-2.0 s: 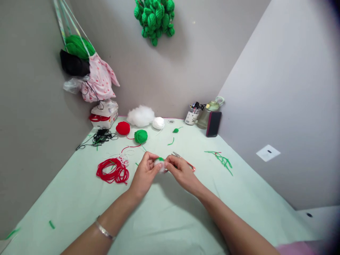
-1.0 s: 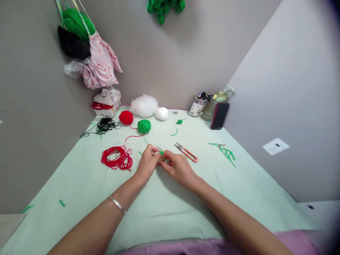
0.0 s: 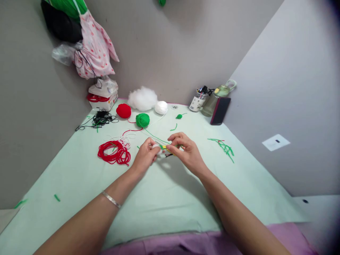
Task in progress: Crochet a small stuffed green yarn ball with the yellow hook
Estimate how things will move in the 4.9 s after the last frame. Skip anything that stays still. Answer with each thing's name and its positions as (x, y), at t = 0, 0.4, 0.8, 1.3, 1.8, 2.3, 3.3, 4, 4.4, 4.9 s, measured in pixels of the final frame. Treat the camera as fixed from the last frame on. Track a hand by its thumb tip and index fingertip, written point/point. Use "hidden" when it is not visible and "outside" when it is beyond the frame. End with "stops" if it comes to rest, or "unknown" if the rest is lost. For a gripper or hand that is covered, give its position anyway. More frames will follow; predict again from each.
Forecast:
small green crochet piece with white stuffing: (159, 148) (160, 149) (164, 148) (158, 148) (163, 149) (160, 149) (159, 147) (161, 146) (162, 143) (163, 141)
left hand: (162, 143)/(161, 145) (163, 144)/(162, 147) (168, 148)/(171, 146) (165, 145)/(162, 145) (168, 146)/(161, 144) (163, 144)/(160, 144) (164, 150)/(161, 146) (166, 146)/(161, 141) (164, 140)/(164, 139) (167, 139)/(166, 132)
right hand: (166, 146)/(172, 153) (164, 152)/(166, 152) (166, 147)/(173, 155) (161, 149)/(167, 159) (165, 150)/(171, 157) (162, 154)/(165, 160) (162, 143)/(167, 156) (163, 146)/(166, 154) (162, 142)/(166, 151) (166, 140)/(168, 149)

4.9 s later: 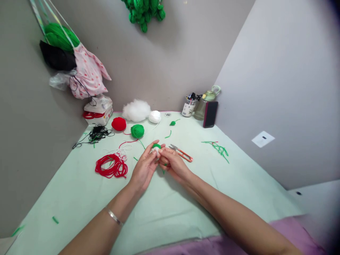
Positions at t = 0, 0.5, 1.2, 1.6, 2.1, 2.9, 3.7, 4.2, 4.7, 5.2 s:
small green crochet piece with white stuffing: (156, 150) (153, 151) (144, 150) (146, 151) (148, 152) (150, 152) (153, 154) (153, 155) (147, 151) (150, 155)
yellow crochet hook: hidden hidden (162, 156) (166, 157) (171, 170) (173, 164) (176, 169) (159, 167) (174, 183) (173, 174)
left hand: (159, 148)/(159, 140) (159, 150)/(156, 145) (148, 150)/(149, 146) (148, 152)/(150, 147) (150, 153)/(152, 148) (152, 154)/(154, 147) (154, 153)/(156, 150) (155, 153)/(158, 154) (148, 147)/(151, 148) (156, 157)/(156, 152)
right hand: (158, 149)/(162, 157) (152, 153)/(156, 165) (168, 160)/(163, 159) (166, 155)/(162, 154) (156, 159)/(158, 165) (161, 156)/(163, 161) (159, 155)/(159, 162) (152, 169)/(156, 171) (154, 175)/(150, 182) (157, 160)/(156, 165)

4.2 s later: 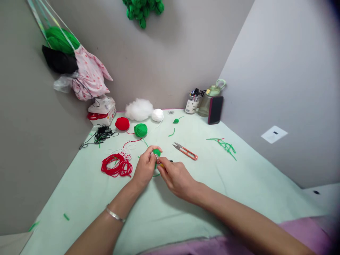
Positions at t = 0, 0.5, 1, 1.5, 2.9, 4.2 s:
small green crochet piece with white stuffing: (156, 154) (149, 150) (153, 154) (154, 155) (157, 157) (156, 155)
yellow crochet hook: (163, 166) (177, 182) (177, 173) (178, 170) (186, 169) (181, 166)
left hand: (158, 152)/(161, 153) (151, 146)/(154, 147) (159, 156)/(159, 150) (154, 157)/(159, 149) (157, 158)/(162, 153) (154, 157)/(160, 149)
right hand: (156, 168)/(160, 169) (157, 174)/(153, 181) (160, 159)/(159, 164) (161, 162)/(161, 167) (168, 163)/(166, 169) (164, 158)/(164, 164)

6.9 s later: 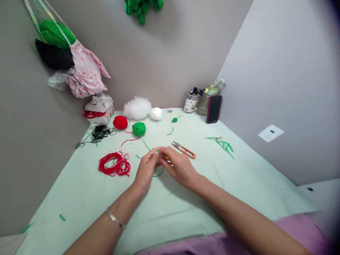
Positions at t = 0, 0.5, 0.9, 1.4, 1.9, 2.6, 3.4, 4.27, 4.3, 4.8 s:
yellow crochet hook: (168, 159) (173, 157) (172, 155) (173, 154) (180, 171) (181, 168) hidden (179, 171) stops
left hand: (162, 152)/(165, 151) (165, 151)/(171, 151) (165, 151)/(167, 149) (163, 150)/(166, 148) (159, 152)/(161, 150) (158, 154)/(161, 149) (160, 153)/(163, 155) (153, 148)/(158, 147) stops
right hand: (162, 159)/(157, 157) (166, 154)/(159, 151) (164, 155)/(161, 155) (162, 152)/(162, 156) (164, 157)/(163, 165) (165, 158)/(165, 164) (162, 159)/(165, 165) (161, 160)/(161, 170) (163, 154)/(163, 163) (161, 156)/(162, 164)

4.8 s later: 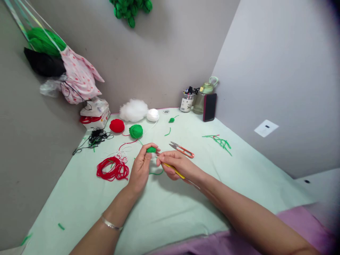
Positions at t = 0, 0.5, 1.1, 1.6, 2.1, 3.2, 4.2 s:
small green crochet piece with white stuffing: (151, 152) (156, 155) (141, 147) (155, 152) (152, 150) (159, 155) (153, 152)
yellow crochet hook: (175, 171) (176, 184) (176, 202) (179, 163) (168, 156) hidden (170, 158)
left hand: (152, 151)/(157, 148) (155, 153)/(160, 152) (142, 147)/(145, 143) (158, 149)/(158, 145) (152, 148)/(154, 143) (162, 155)/(159, 149) (155, 151)/(154, 147)
right hand: (158, 158)/(159, 166) (157, 162)/(160, 170) (151, 202)/(149, 216) (149, 166)/(148, 154) (161, 151)/(169, 161) (161, 153)/(167, 162) (160, 150)/(162, 150)

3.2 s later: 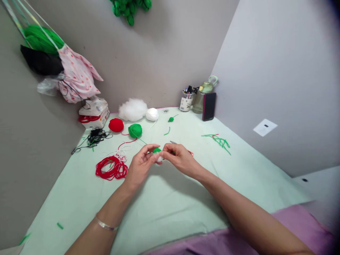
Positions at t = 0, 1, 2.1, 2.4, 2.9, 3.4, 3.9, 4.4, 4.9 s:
yellow crochet hook: hidden (169, 157) (179, 163) (172, 160) (172, 156) (178, 163) (171, 155) (179, 164) (180, 163)
left hand: (161, 154)/(158, 149) (154, 150)/(153, 146) (154, 149)/(153, 151) (155, 153)/(152, 153) (158, 153)/(155, 153) (158, 152)/(155, 153) (157, 152)/(156, 152) (157, 153)/(153, 155) (161, 153)/(156, 153)
right hand: (160, 152)/(166, 161) (159, 149)/(161, 149) (157, 159)/(160, 166) (161, 150)/(167, 153) (157, 156)/(161, 162) (160, 159)/(161, 166) (159, 154)/(166, 161) (158, 162)/(157, 167) (160, 153)/(163, 159)

